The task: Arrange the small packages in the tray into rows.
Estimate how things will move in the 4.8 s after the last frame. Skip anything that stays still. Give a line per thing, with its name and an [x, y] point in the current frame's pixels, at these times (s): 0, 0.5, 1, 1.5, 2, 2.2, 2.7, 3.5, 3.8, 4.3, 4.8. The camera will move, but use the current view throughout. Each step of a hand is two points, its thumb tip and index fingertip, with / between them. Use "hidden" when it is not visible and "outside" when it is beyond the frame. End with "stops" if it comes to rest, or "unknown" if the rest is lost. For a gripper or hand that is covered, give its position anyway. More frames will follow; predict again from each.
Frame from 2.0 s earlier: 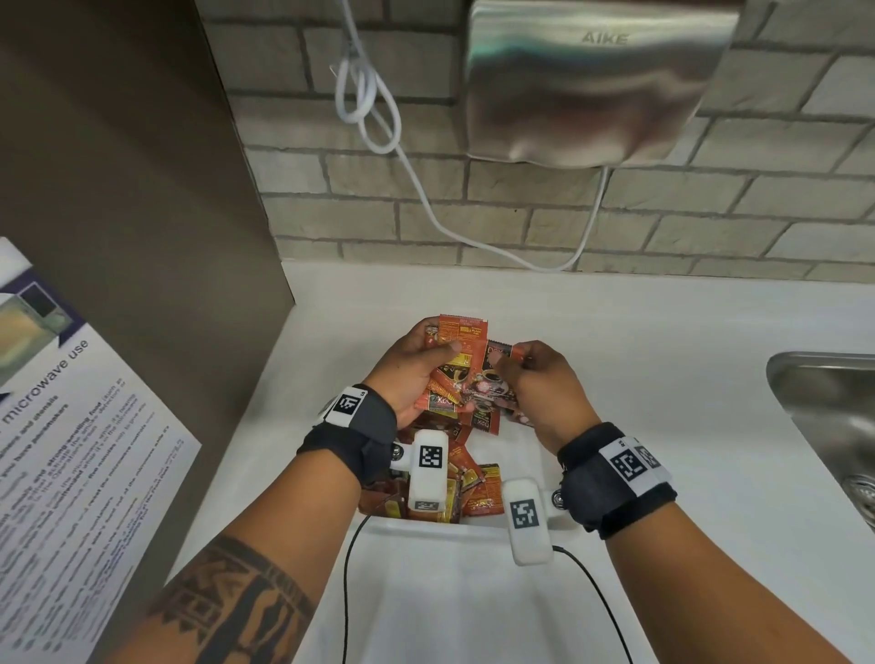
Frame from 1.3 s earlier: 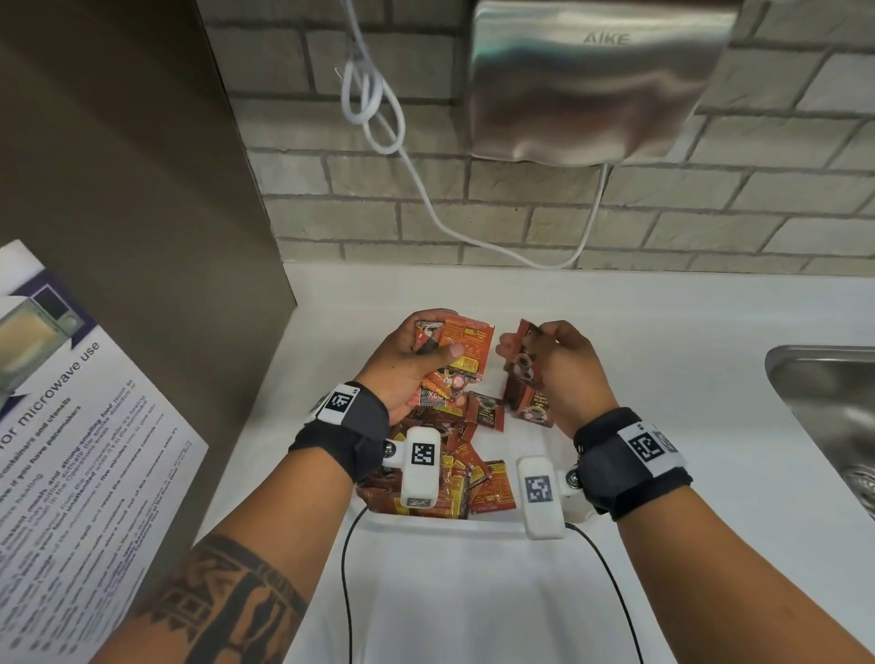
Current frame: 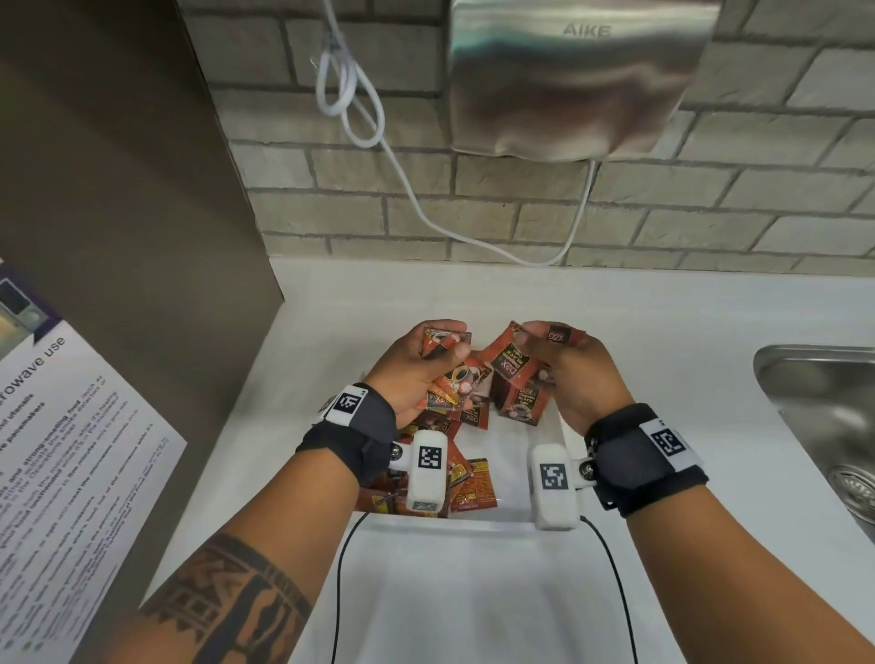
bunch of orange coffee sachets: [455, 364] [466, 369] [473, 363] [465, 362] [459, 367] [471, 365] [483, 366] [472, 353] [481, 354] [488, 346] [491, 359]
small stack of orange-black sachets: [526, 352] [510, 375] [521, 366] [534, 363] [544, 350] [529, 363] [531, 363] [534, 378] [529, 373] [543, 345] [553, 337]
left hand: [477, 349]/[468, 331] [485, 368]/[481, 333] [489, 346]/[489, 328] [478, 369]/[482, 327] [463, 326]/[473, 338] [481, 333]/[478, 339] [506, 372]/[492, 346] [487, 318]/[484, 324] [496, 326]/[487, 323] [512, 352]/[489, 331] [501, 373]/[492, 338]
right hand: [518, 337]/[518, 332] [480, 404]/[478, 379] [475, 379]/[486, 364] [508, 389]/[501, 338] [513, 360]/[517, 348] [513, 374]/[504, 361] [499, 386]/[501, 351] [497, 378]/[489, 362] [494, 379]/[497, 360] [508, 336]/[519, 326] [510, 341]/[522, 311]

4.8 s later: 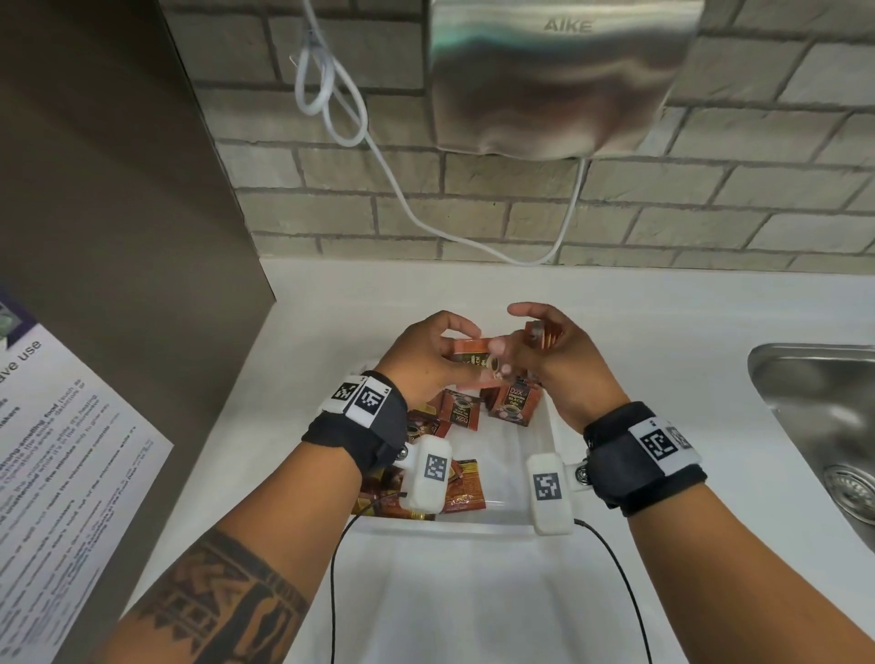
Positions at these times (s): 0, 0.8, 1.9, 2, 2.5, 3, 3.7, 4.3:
bunch of orange coffee sachets: [477, 360] [522, 373] [499, 327] [490, 329] [500, 340] [491, 351] [500, 432] [503, 432]
orange black-coffee sachet: hidden hidden hidden hidden hidden [518, 329] [517, 402] [517, 398]
left hand: [487, 374]/[478, 339] [517, 412]/[556, 323] [535, 346]/[476, 273] [519, 335]/[497, 280] [532, 347]/[526, 323] [526, 371]/[525, 333] [489, 454]/[496, 449] [500, 453]/[506, 432]
right hand: [495, 342]/[508, 311] [491, 374]/[476, 358] [503, 342]/[493, 334] [504, 337]/[489, 329] [526, 314]/[529, 295] [530, 305]/[530, 305] [528, 389]/[525, 392] [531, 391]/[521, 388]

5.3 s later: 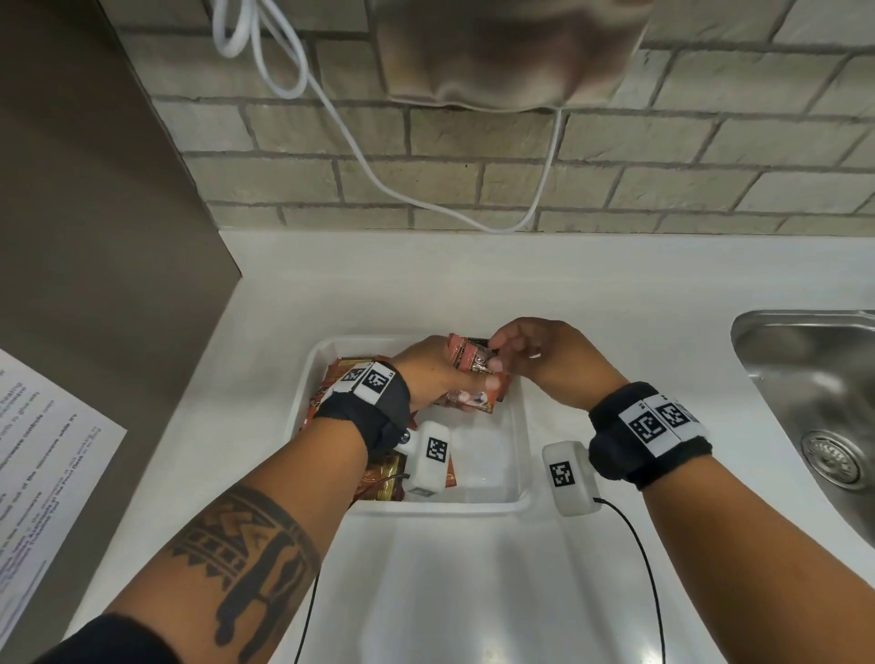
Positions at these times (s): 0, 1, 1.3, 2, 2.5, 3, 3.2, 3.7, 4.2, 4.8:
bunch of orange coffee sachets: [472, 367] [451, 395] [473, 417] [478, 417] hidden hidden hidden hidden [472, 388] [481, 411]
left hand: [502, 389]/[496, 376] [449, 409]/[455, 416] [481, 422]/[475, 430] [487, 425]/[481, 431] [439, 415]/[435, 394] [442, 435]/[439, 399] [438, 428]/[433, 404] [460, 466]/[460, 417] [489, 414]/[468, 401] [500, 440]/[475, 431]
right hand: [492, 362]/[493, 350] [506, 363]/[499, 366] [509, 375]/[498, 381] [501, 370]/[494, 361] [491, 398]/[484, 406] [476, 418]/[475, 417] [478, 420]/[478, 416] [486, 416]/[490, 418] [494, 390]/[496, 389] [508, 372]/[498, 379]

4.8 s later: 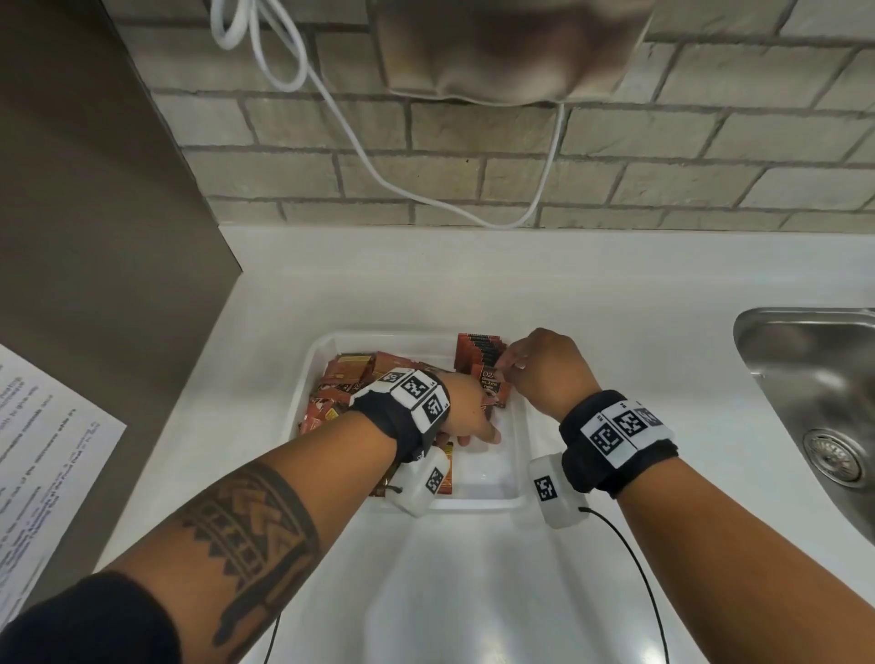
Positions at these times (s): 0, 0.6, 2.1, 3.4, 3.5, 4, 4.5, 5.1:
bunch of orange coffee sachets: [481, 408] [485, 403] [447, 368] [479, 404] [479, 404] [485, 400] [483, 399] [471, 366]
left hand: [500, 436]/[475, 428] [503, 419]/[483, 414] [469, 393]/[457, 395] [498, 418]/[478, 424] [497, 418]/[478, 424] [501, 417]/[484, 423] [495, 420]/[485, 424] [488, 394]/[481, 393]
right hand: [509, 369]/[498, 376] [509, 374]/[496, 364] [506, 353]/[507, 356] [501, 379]/[497, 369] [500, 379]/[497, 369] [507, 375]/[498, 367] [501, 374]/[498, 366] [504, 358]/[503, 353]

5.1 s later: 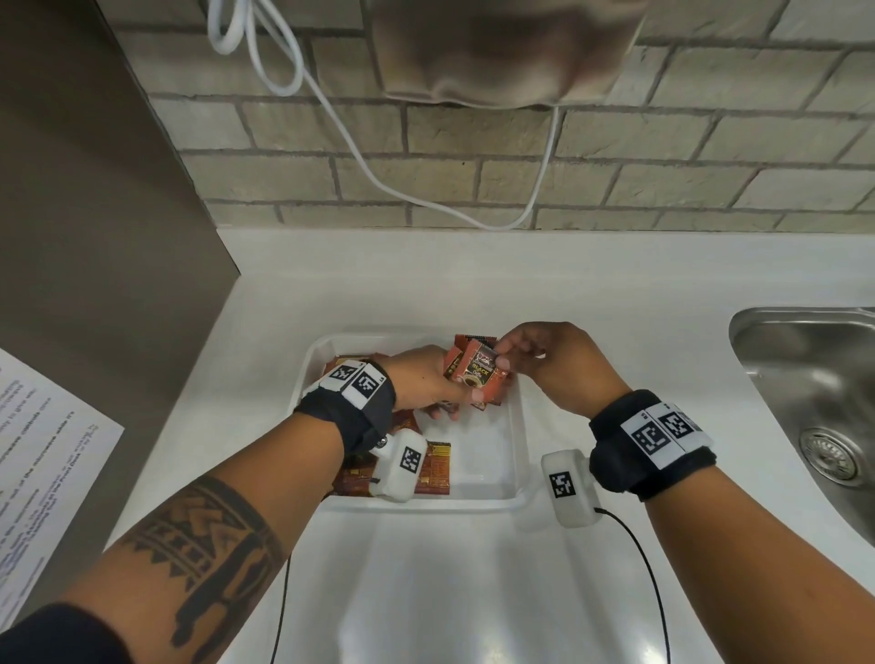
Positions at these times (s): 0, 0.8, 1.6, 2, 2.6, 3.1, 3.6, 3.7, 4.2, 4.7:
bunch of orange coffee sachets: [468, 367] [479, 406] [483, 398] [484, 374] hidden hidden hidden hidden hidden hidden
orange black-coffee sachet: hidden hidden hidden hidden [490, 363] [486, 382] stops
left hand: [484, 394]/[478, 394] [484, 428]/[471, 431] [477, 426]/[479, 430] [498, 411]/[501, 389] [502, 398]/[498, 366] [468, 411]/[414, 398] [494, 436]/[492, 419] [495, 433]/[490, 420] [494, 428]/[484, 419] [496, 427]/[494, 419]
right hand: [500, 359]/[499, 354] [503, 376]/[496, 380] [504, 368]/[499, 365] [502, 350]/[501, 354] [505, 342]/[506, 346] [500, 362]/[498, 364] [504, 383]/[493, 388] [503, 382]/[494, 383] [500, 388]/[493, 379] [502, 384]/[495, 375]

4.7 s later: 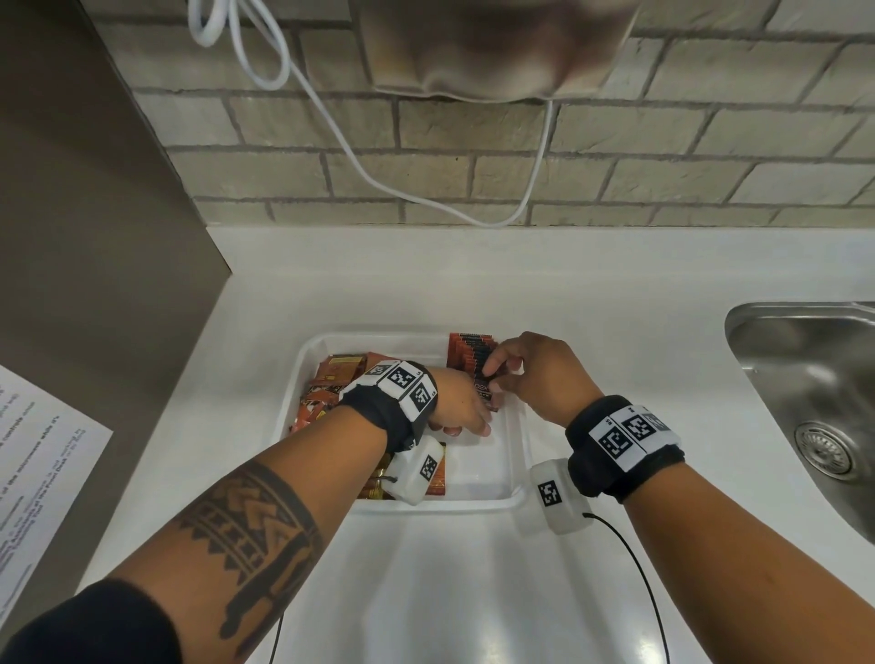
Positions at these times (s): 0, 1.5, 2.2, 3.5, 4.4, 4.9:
handful of orange and yellow sachets: hidden [366, 420] [381, 399] [409, 357] [399, 360] [387, 358]
left hand: [492, 426]/[489, 418] [342, 422]/[365, 413] [342, 425]/[377, 372] [418, 361]/[423, 329] [408, 357]/[385, 349] [395, 342]/[380, 342]
right hand: [497, 383]/[490, 374] [343, 453]/[377, 455] [403, 409]/[427, 419] [419, 343]/[420, 353] [415, 371]/[414, 306] [459, 335]/[461, 330]

